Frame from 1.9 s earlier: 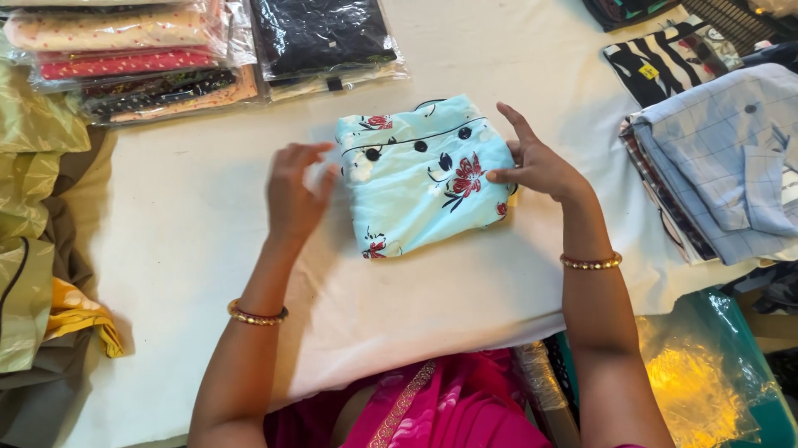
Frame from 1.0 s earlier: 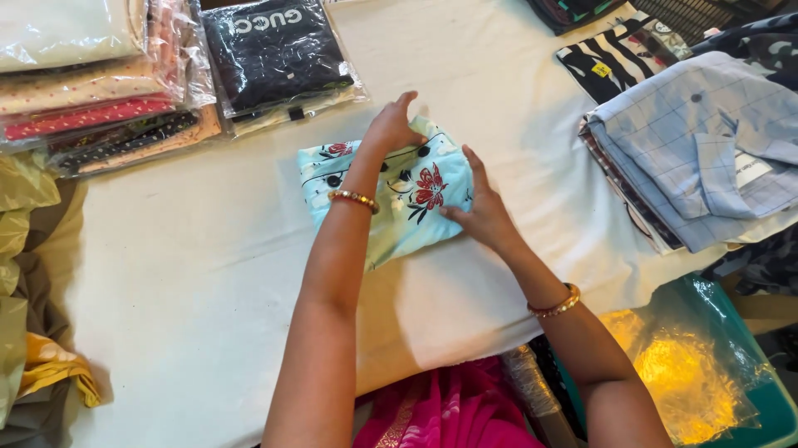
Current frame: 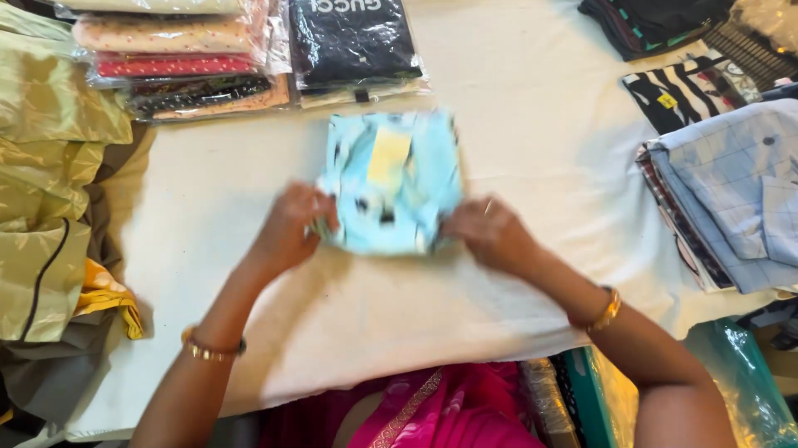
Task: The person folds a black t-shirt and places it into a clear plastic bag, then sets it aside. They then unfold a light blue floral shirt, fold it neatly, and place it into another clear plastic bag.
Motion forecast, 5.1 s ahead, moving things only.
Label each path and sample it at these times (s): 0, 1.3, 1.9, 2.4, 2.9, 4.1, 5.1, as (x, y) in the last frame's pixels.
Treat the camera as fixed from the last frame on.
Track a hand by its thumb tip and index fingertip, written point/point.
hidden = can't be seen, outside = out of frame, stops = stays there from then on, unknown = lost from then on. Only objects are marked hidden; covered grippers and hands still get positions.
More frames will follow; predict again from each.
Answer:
light blue floral shirt: (391, 184) (390, 207) (393, 204) (392, 197) (381, 190) (385, 187) (384, 194)
left hand: (310, 225)/(326, 224) (336, 130)/(335, 107) (343, 128)/(335, 107) (339, 124)/(332, 106) (331, 194)/(324, 169) (338, 187)/(344, 205) (314, 207)/(310, 225)
right hand: (469, 221)/(451, 223) (441, 130)/(449, 110) (455, 121)/(466, 99) (445, 131)/(456, 108) (402, 192)/(395, 153) (371, 208)/(368, 200) (450, 172)/(450, 157)

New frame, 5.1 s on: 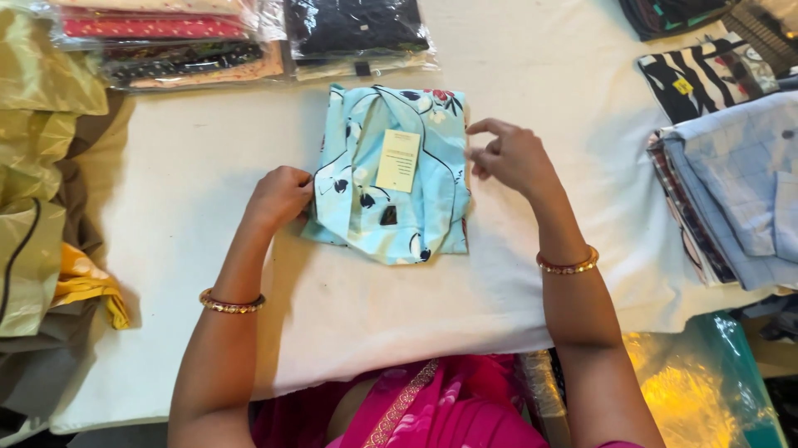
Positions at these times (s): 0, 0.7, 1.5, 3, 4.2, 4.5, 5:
light blue floral shirt: (391, 173) (391, 171) (395, 170) (402, 149) (399, 152) (403, 154) (404, 155)
left hand: (318, 184)/(313, 203) (320, 180)/(312, 187) (340, 72)/(336, 69) (323, 172)/(343, 140) (327, 165)/(323, 142) (345, 172)/(335, 129) (407, 135)/(399, 92)
right hand: (466, 153)/(467, 137) (456, 185)/(462, 152) (458, 92)/(472, 71) (487, 168)/(456, 145) (476, 183)/(476, 161) (472, 182)/(475, 148) (399, 155)/(408, 102)

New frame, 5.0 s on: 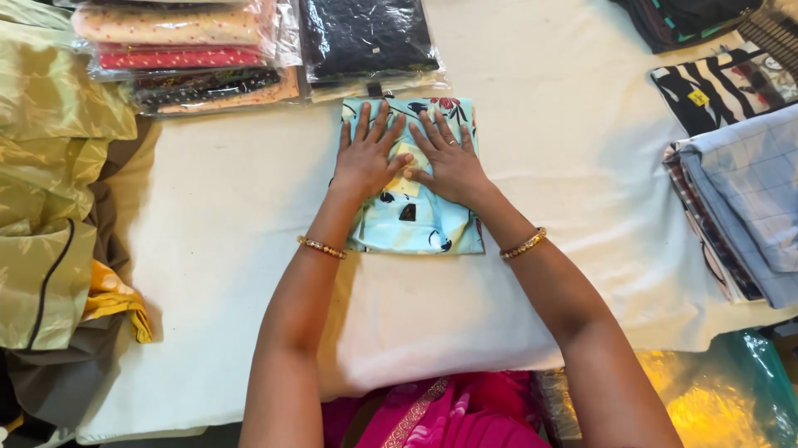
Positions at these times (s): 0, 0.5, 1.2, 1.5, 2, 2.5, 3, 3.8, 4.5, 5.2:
light blue floral shirt: (408, 175) (408, 175) (410, 174) (409, 173) (408, 171) (409, 171) (413, 167) (404, 167) (406, 163) (423, 185)
left hand: (410, 154)/(402, 113) (404, 179)/(398, 140) (396, 175)/(407, 170) (429, 196)/(430, 174) (447, 220)/(459, 195) (384, 182)/(399, 185) (435, 164)/(429, 140) (349, 177)/(335, 148) (363, 177)/(345, 133) (373, 207)/(364, 165)
right hand: (403, 174)/(411, 123) (413, 187)/(419, 142) (470, 219)/(454, 215) (475, 214)/(454, 205) (470, 226)/(443, 210) (487, 207)/(467, 199) (472, 201)/(460, 197) (463, 192)/(475, 163) (453, 171)/(469, 130) (464, 189)/(460, 145)

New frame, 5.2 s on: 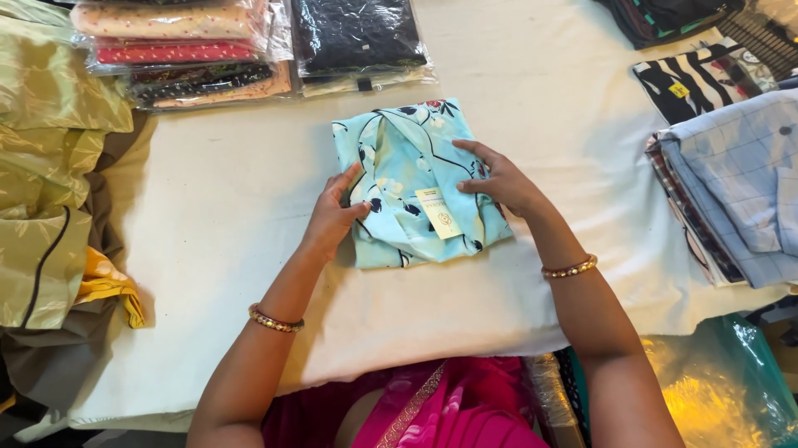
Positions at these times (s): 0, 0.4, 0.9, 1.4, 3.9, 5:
light blue floral shirt: (418, 184) (405, 181) (412, 177) (424, 171) (452, 179) (452, 179)
left hand: (369, 206)/(361, 165) (401, 195)/(392, 137) (414, 214)/(406, 135) (378, 182)/(385, 140) (377, 195)/(372, 168) (177, 135)/(223, 120)
right hand: (457, 187)/(453, 146) (422, 186)/(408, 139) (418, 197)/(412, 148) (441, 173)/(423, 129) (763, 167)/(728, 167) (356, 257)/(318, 265)

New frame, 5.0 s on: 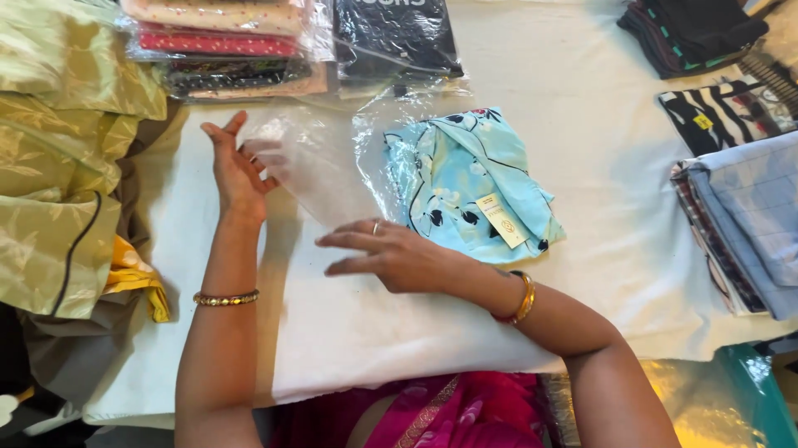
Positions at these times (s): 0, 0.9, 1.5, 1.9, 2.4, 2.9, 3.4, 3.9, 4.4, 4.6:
light blue floral shirt: (471, 187) (471, 187) (473, 195) (478, 197) (550, 201) (560, 197) (556, 192) (556, 192) (549, 194) (548, 194)
clear plastic bag: (349, 162) (312, 189) (302, 216) (304, 205) (307, 206) (307, 206) (307, 206) (335, 199) (343, 204) (346, 202)
left hand: (203, 127)/(246, 114) (232, 158)/(243, 149) (382, 210)/(367, 162) (367, 213)/(354, 165) (367, 214)/(355, 166) (369, 213)/(356, 165) (368, 214)/(356, 166) (364, 234)/(372, 184) (465, 215)/(452, 166) (466, 247)/(474, 204)
right hand: (376, 262)/(339, 267) (439, 169)/(449, 113) (516, 182)/(546, 137) (506, 186)/(531, 140) (595, 187)/(584, 146) (558, 201)/(556, 168) (551, 219)/(540, 178) (559, 209)/(536, 180) (537, 214)/(527, 181) (545, 213)/(526, 181)

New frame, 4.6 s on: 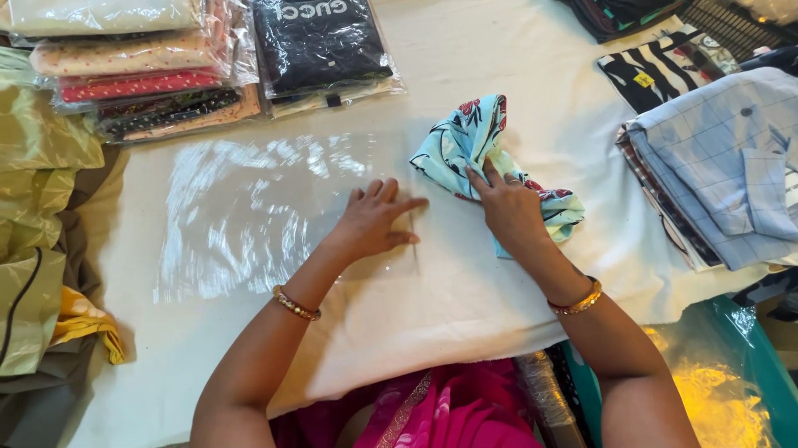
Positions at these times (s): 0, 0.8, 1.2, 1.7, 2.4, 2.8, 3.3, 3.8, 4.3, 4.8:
light blue floral shirt: (493, 175) (500, 166) (497, 166) (437, 213) (434, 222) (433, 212) (415, 223) (403, 227) (394, 208) (391, 186)
clear plastic bag: (287, 217) (287, 208) (284, 213) (286, 208) (273, 205) (267, 210) (255, 207) (278, 196) (301, 156) (316, 141)
left hand: (416, 242)/(418, 197) (399, 214)/(382, 178) (385, 214)/(386, 181) (372, 201)/(376, 180) (368, 191)/(361, 195) (352, 204)/(355, 167) (347, 221)/(371, 158) (363, 219)/(391, 151) (404, 213)/(440, 148) (350, 195)/(364, 172)
right hand: (492, 194)/(468, 166) (511, 180)/(496, 142) (515, 182)/(500, 143) (467, 227)/(434, 198) (454, 231)/(422, 215) (459, 217)/(421, 195) (432, 233)/(398, 214) (418, 237)/(385, 211) (415, 221)/(405, 205) (421, 185)/(404, 159)

